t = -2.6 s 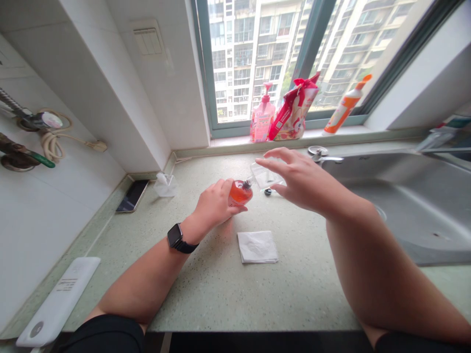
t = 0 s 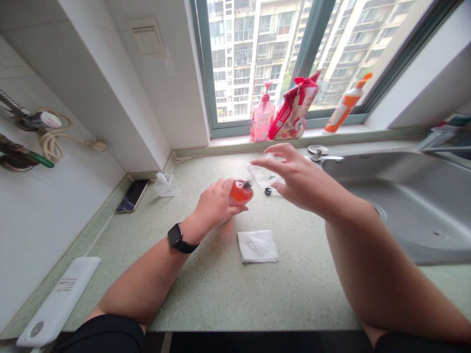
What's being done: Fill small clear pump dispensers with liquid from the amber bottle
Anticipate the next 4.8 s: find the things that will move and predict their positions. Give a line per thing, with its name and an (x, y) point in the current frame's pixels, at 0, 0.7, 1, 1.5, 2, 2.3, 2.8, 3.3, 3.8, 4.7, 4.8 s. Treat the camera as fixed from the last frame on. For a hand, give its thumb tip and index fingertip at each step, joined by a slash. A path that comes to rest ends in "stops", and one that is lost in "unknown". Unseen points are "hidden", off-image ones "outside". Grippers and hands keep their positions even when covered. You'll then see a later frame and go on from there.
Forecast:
clear square dispenser bottle: (263, 174) (262, 173) (260, 172) (254, 170) (252, 170) (251, 170) (248, 171) (248, 172) (247, 175) (243, 179) (242, 179)
left hand: (245, 209)/(236, 186) (245, 209)/(236, 185) (245, 208)/(235, 185) (243, 209)/(232, 189) (242, 209)/(229, 190) (243, 206)/(228, 190) (245, 206)/(229, 191) (249, 207)/(232, 190) (253, 208)/(237, 191) stops
right hand: (277, 181)/(251, 165) (276, 180)/(250, 164) (271, 181)/(248, 164) (256, 184)/(238, 165) (252, 185)/(236, 165) (252, 184)/(235, 165) (253, 184)/(233, 155) (253, 183)/(235, 152) (257, 186)/(234, 155) (257, 189)/(227, 163) (256, 188)/(227, 163)

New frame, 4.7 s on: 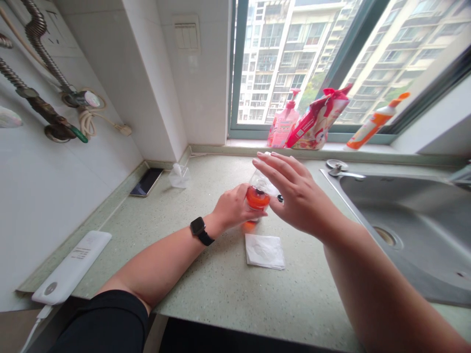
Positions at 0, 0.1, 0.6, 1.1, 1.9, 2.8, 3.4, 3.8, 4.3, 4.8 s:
amber bottle: (257, 200) (257, 200) (258, 200) (258, 200) (257, 200) (243, 192) (220, 183) (213, 191) (217, 191) (217, 191)
clear square dispenser bottle: (263, 179) (262, 179) (260, 179) (262, 178) (275, 175) (282, 163) (267, 194) (273, 193) (270, 198) (257, 204)
left hand: (267, 214)/(252, 194) (267, 213)/(252, 195) (266, 211)/(253, 195) (267, 213)/(252, 194) (265, 212)/(254, 192) (251, 199)/(240, 179) (226, 185)/(215, 170) (221, 195)/(207, 180) (260, 215)/(249, 182) (256, 216)/(247, 190)
right hand: (274, 192)/(251, 160) (274, 191)/(252, 161) (274, 193)/(250, 161) (274, 192)/(251, 161) (274, 188)/(264, 156) (275, 176)/(282, 146) (277, 190)/(275, 185) (286, 189)/(280, 188) (281, 195)/(274, 191) (268, 204)/(259, 195)

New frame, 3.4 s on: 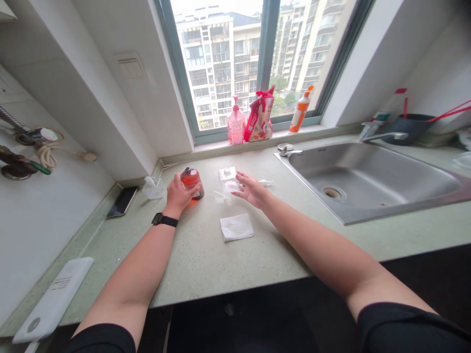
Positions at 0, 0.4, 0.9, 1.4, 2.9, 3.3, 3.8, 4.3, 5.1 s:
amber bottle: (192, 184) (186, 192) stops
clear square dispenser bottle: (229, 181) (234, 179) (232, 184) (222, 191) (219, 198) (219, 200) (220, 198) (227, 198) (224, 200)
white pump head with tube: (266, 183) (266, 183) (266, 183) (266, 183) (248, 185) (236, 192) (232, 193) stops
left hand: (198, 185)/(185, 174) (194, 193)/(179, 184) (224, 198)/(209, 174) (223, 201)/(213, 182) (228, 206)/(222, 182) (230, 208)/(224, 183) (227, 205)/(231, 190) (227, 203)/(221, 186) (229, 208)/(222, 187)
right hand: (234, 175)/(234, 173) (240, 173)/(239, 175) (237, 179)/(234, 178) (228, 188)/(224, 184) (245, 189)/(244, 184) (231, 196)/(230, 190) (234, 196)/(226, 189) (238, 183)/(232, 181) (235, 193)/(226, 184)

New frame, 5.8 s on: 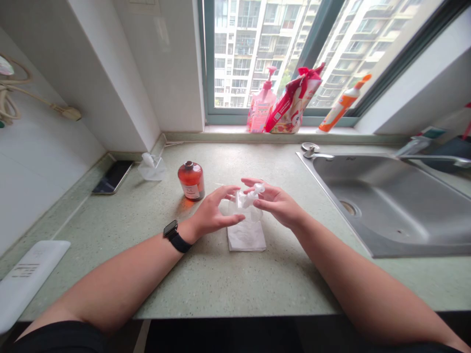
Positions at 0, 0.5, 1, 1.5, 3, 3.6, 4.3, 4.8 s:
amber bottle: (191, 181) (191, 181) (191, 181) (191, 181) (213, 187) (213, 194) (228, 199) (253, 224)
clear square dispenser bottle: (237, 203) (245, 207) (145, 163) (141, 184) (143, 190) stops
white pump head with tube: (251, 196) (258, 197) (133, 142) (138, 173) stops
left hand: (245, 219)/(242, 191) (251, 227)/(241, 194) (151, 175)/(132, 151) (147, 192)/(142, 175) (223, 198)/(210, 172) (221, 204)/(210, 179) (238, 213)/(222, 180) (259, 248)/(252, 209)
right hand: (252, 203)/(244, 194) (255, 206)/(245, 193) (260, 188)/(255, 178) (261, 189)/(254, 181) (256, 187)/(256, 188) (252, 189)/(252, 185) (253, 188)/(252, 184) (265, 186)/(261, 178)

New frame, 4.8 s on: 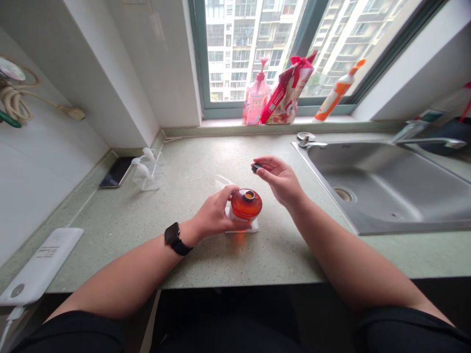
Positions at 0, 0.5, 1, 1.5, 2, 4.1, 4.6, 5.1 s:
amber bottle: (245, 207) (244, 207) (244, 207) (245, 208) (243, 209) (155, 149) (150, 147) (145, 145)
small black bottle cap: (255, 168) (247, 197) (247, 194) (248, 195) (249, 198) (134, 126) (128, 123) (122, 121)
folded white tissue: (249, 227) (249, 227) (249, 227) (249, 227) (249, 227) (223, 186) (189, 179) hidden
left hand: (251, 228)/(244, 194) (250, 227)/(245, 193) (250, 228)/(244, 196) (250, 228)/(244, 196) (252, 229)/(244, 197) (168, 146)/(148, 141) unknown
right hand: (254, 171)/(253, 165) (250, 202)/(245, 194) (262, 181)/(252, 181) (258, 183)/(248, 176) (245, 204)/(241, 197) (222, 179)/(227, 186) (184, 177)/(191, 180) unknown

